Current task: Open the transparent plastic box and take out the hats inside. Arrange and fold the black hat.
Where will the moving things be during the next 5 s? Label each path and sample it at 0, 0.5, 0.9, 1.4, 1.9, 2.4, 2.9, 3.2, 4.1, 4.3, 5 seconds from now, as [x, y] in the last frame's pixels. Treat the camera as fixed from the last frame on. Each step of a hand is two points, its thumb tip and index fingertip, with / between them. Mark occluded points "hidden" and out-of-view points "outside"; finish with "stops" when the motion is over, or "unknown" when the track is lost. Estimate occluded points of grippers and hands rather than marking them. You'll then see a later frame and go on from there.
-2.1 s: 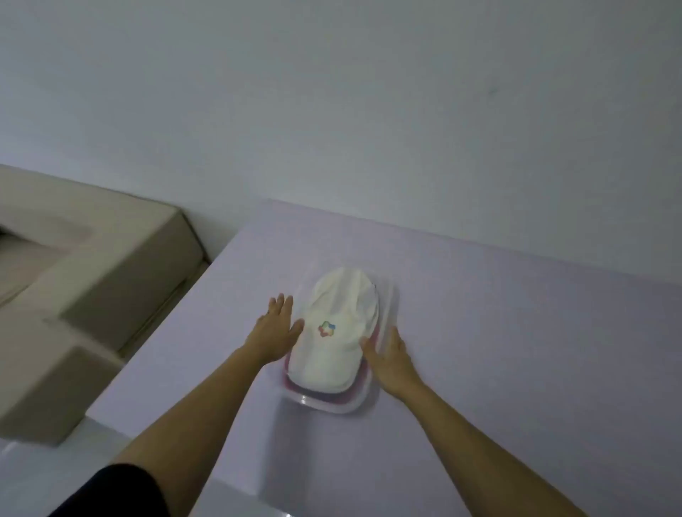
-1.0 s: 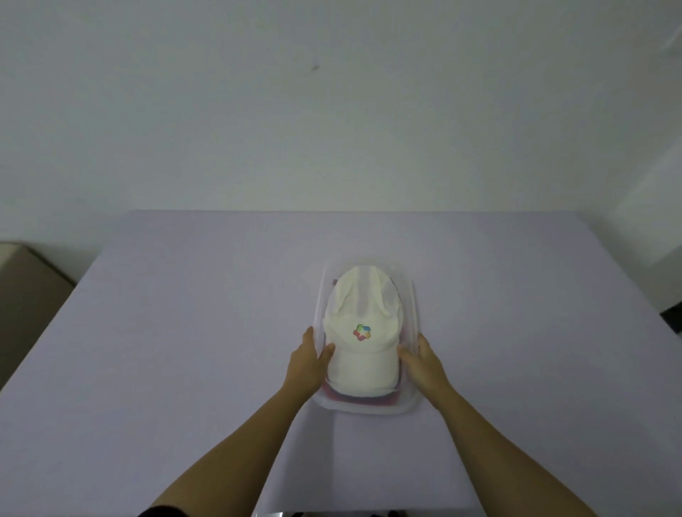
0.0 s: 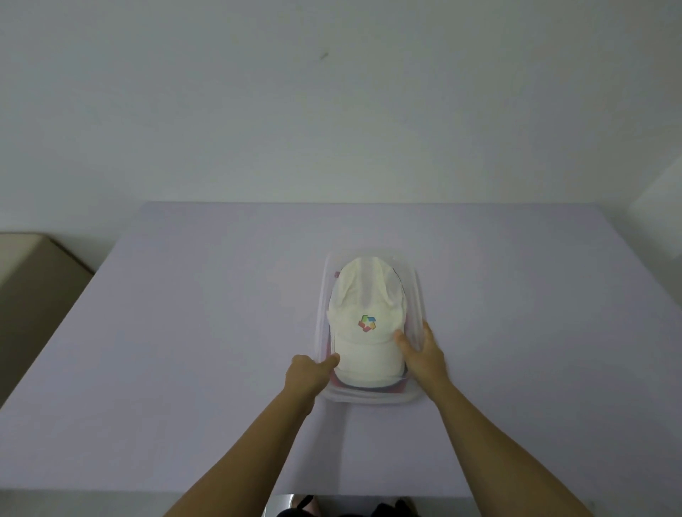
transparent plastic lid: [370, 325] [367, 314] [257, 295] [274, 331] stops
white cap with colorful logo: [368, 321] [368, 321] [368, 321] [368, 321] [368, 321] [363, 324] [361, 319] [359, 308] [463, 266] [457, 262] [456, 258]
red cap with black patch: hidden [364, 394] [364, 394] [364, 394] [364, 394] [364, 394] [364, 394] [364, 394] [364, 394] [364, 394] [374, 335]
left hand: [336, 356]/[313, 365] [333, 342]/[310, 331] [207, 333]/[194, 318] [230, 360]/[221, 351] [233, 370]/[218, 370] [328, 334]/[310, 317] [333, 340]/[312, 319] [324, 319]/[305, 312] [439, 256]/[441, 266] [438, 263]/[423, 258] [363, 275]/[349, 276]
right hand: [395, 332]/[422, 322] [435, 323]/[421, 326] [414, 354]/[422, 326] [412, 351]/[420, 324] [408, 355]/[416, 325] [358, 394]/[354, 324] [375, 389]/[352, 319] [381, 345]/[363, 323] [494, 301]/[471, 273] [477, 316]/[458, 276] [391, 290]/[394, 297]

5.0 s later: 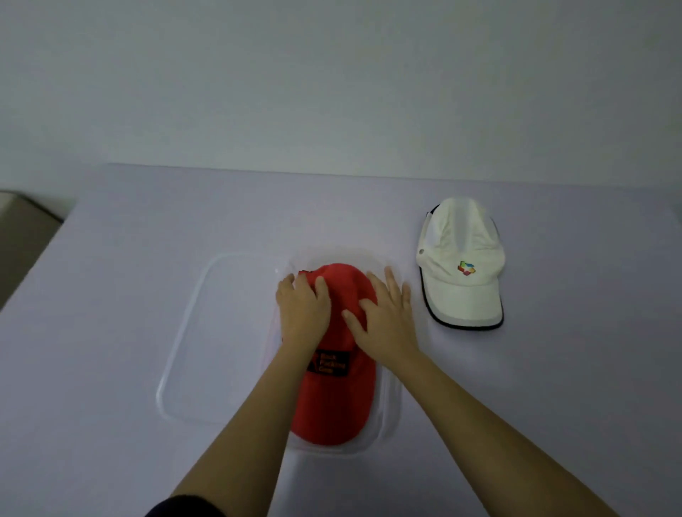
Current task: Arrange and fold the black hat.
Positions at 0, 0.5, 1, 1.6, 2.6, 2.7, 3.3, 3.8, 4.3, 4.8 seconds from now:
red cap with black patch: [335, 350] [363, 311] [598, 364] [611, 368] [575, 348] stops
black cap with maroon brim: hidden [310, 351] [310, 351] [310, 351] [314, 325] [317, 317] [458, 410] [469, 402] [454, 403] [450, 395]
left hand: [318, 282]/[305, 279] [333, 230]/[315, 275] [610, 330]/[584, 298] [578, 285]/[533, 242] [275, 279]/[281, 281] [275, 265]/[281, 267] [438, 330]/[436, 335] [471, 426]/[461, 384] outside/[474, 444] [462, 485]/[468, 429]
right hand: [350, 307]/[360, 309] [386, 290]/[418, 254] [620, 370]/[641, 353] [577, 323]/[624, 286] [331, 303]/[331, 296] [339, 298]/[338, 285] [498, 363]/[493, 359] [501, 442]/[504, 397] [513, 513]/[509, 434] [518, 469]/[518, 428]

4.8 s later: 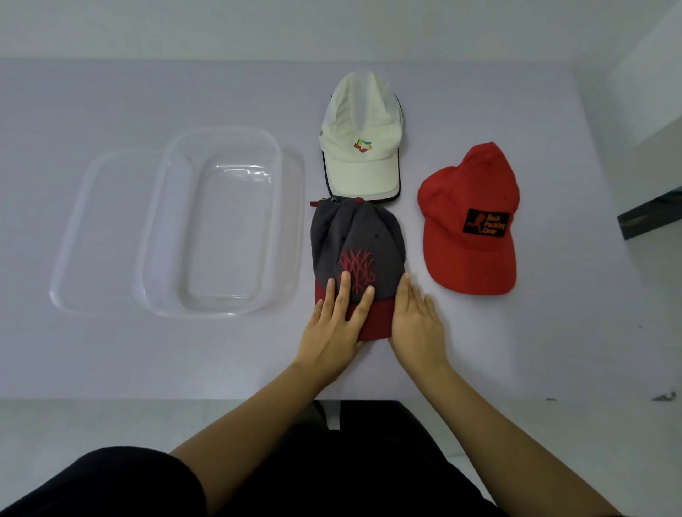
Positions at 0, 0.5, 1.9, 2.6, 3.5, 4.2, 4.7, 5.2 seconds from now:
black cap with maroon brim: [358, 268] [351, 260] [354, 257] [354, 254] [369, 258] [360, 255] [375, 272] [361, 269]
left hand: [357, 331]/[360, 284] [333, 333]/[343, 277] [337, 307]/[325, 261] [348, 303]/[337, 256] [357, 319]/[357, 256] [358, 173]/[365, 196] [388, 186]/[391, 215] [351, 205]/[344, 209]
right hand: [404, 314]/[409, 284] [384, 294]/[388, 292] [381, 299]/[393, 252] [367, 300]/[378, 239] [375, 306]/[390, 251] [401, 305]/[373, 262] [398, 207]/[379, 212] [390, 214]/[392, 238]

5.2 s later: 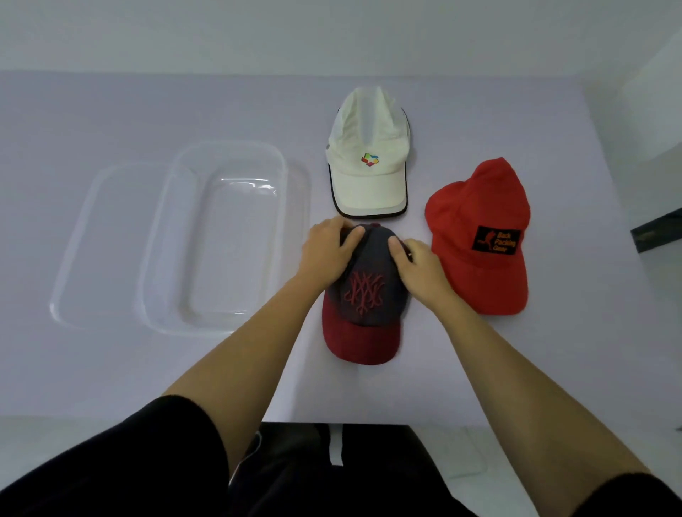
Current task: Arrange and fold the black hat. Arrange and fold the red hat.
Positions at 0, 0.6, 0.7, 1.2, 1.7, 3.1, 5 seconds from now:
red cap with black patch: [483, 236] [483, 236] [483, 236] [483, 236] [483, 236] [475, 246] [498, 244]
black cap with maroon brim: [364, 293] [368, 294] [370, 282] [369, 283] [365, 283] [423, 270] [423, 270]
left hand: [355, 228]/[348, 231] [339, 246]/[337, 265] [327, 238]/[325, 259] [342, 237]/[334, 260] [327, 232]/[335, 246] [480, 314]/[459, 278] [496, 265]/[517, 263]
right hand: [394, 237]/[396, 262] [400, 245]/[400, 262] [402, 235]/[406, 251] [396, 237]/[399, 253] [407, 228]/[412, 256] [501, 310]/[521, 276] [500, 296]/[515, 265]

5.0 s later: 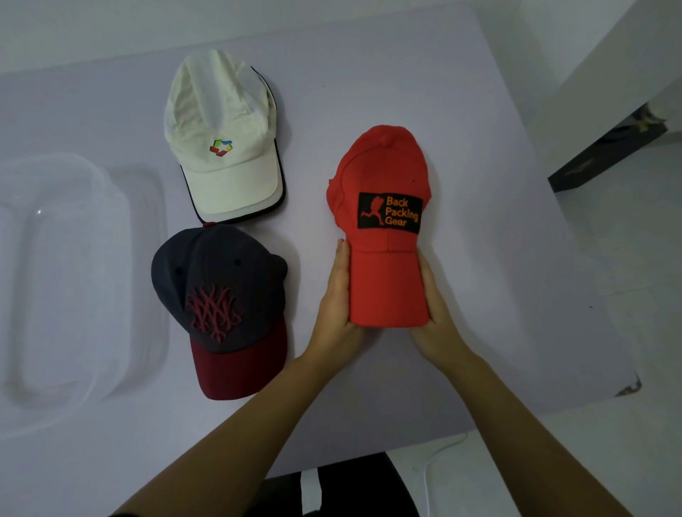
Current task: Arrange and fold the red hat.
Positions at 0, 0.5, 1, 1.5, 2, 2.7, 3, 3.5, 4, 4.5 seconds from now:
red cap with black patch: [383, 224] [381, 229] [378, 232] [373, 234] [371, 232] [383, 254] [395, 263] [382, 267] [381, 275] [383, 268]
left hand: [371, 257]/[393, 251] [356, 298]/[327, 245] [373, 304]/[341, 256] [350, 335]/[335, 260] [382, 177]/[374, 163] [400, 159]/[389, 199] [370, 187]/[364, 202] [327, 192]/[333, 215] [324, 201]/[332, 221] [334, 193]/[341, 213]
right hand: [389, 291]/[404, 248] [411, 298]/[426, 245] [381, 311]/[405, 261] [419, 330]/[410, 262] [352, 329]/[411, 238] [416, 191]/[401, 192] [424, 185]/[420, 200] [424, 187]/[427, 223] [420, 185]/[422, 228] [408, 187]/[400, 209]

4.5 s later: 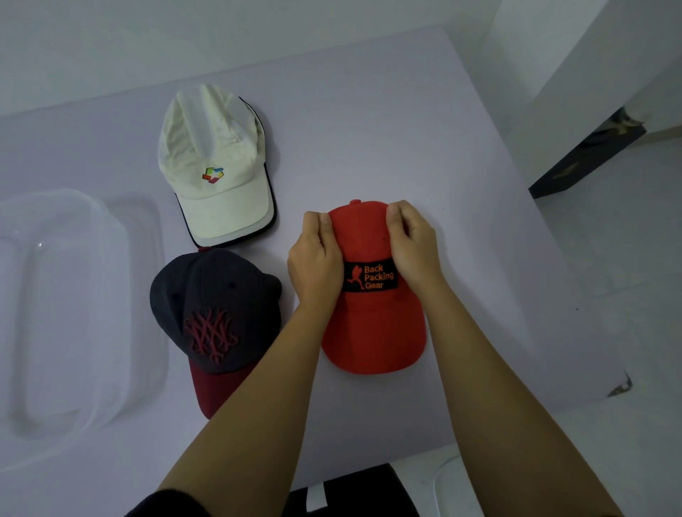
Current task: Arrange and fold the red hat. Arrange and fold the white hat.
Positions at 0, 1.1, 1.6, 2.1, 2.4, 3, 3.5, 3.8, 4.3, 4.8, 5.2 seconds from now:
white cap with colorful logo: [215, 166] [206, 168] [201, 153] [203, 137] [196, 121] [198, 109] [174, 89] [155, 102] [173, 102] [161, 106] [163, 143]
left hand: [320, 216]/[328, 234] [199, 190]/[199, 169] [206, 212]/[199, 159] [211, 192]/[179, 144] [199, 169]/[172, 124] [172, 173]/[170, 149] [151, 157]/[137, 130] [138, 161]/[102, 118] [150, 145]/[156, 130] [63, 100]/[14, 36] [88, 37]/[120, 77]
right hand: [391, 206]/[384, 228] [248, 243]/[227, 172] [240, 205]/[223, 151] [242, 186]/[233, 141] [214, 158]/[218, 119] [237, 164]/[229, 126] [215, 152]/[209, 103] [207, 173]/[193, 90] [180, 166]/[199, 98] [221, 161]/[190, 99] [222, 183]/[183, 108]

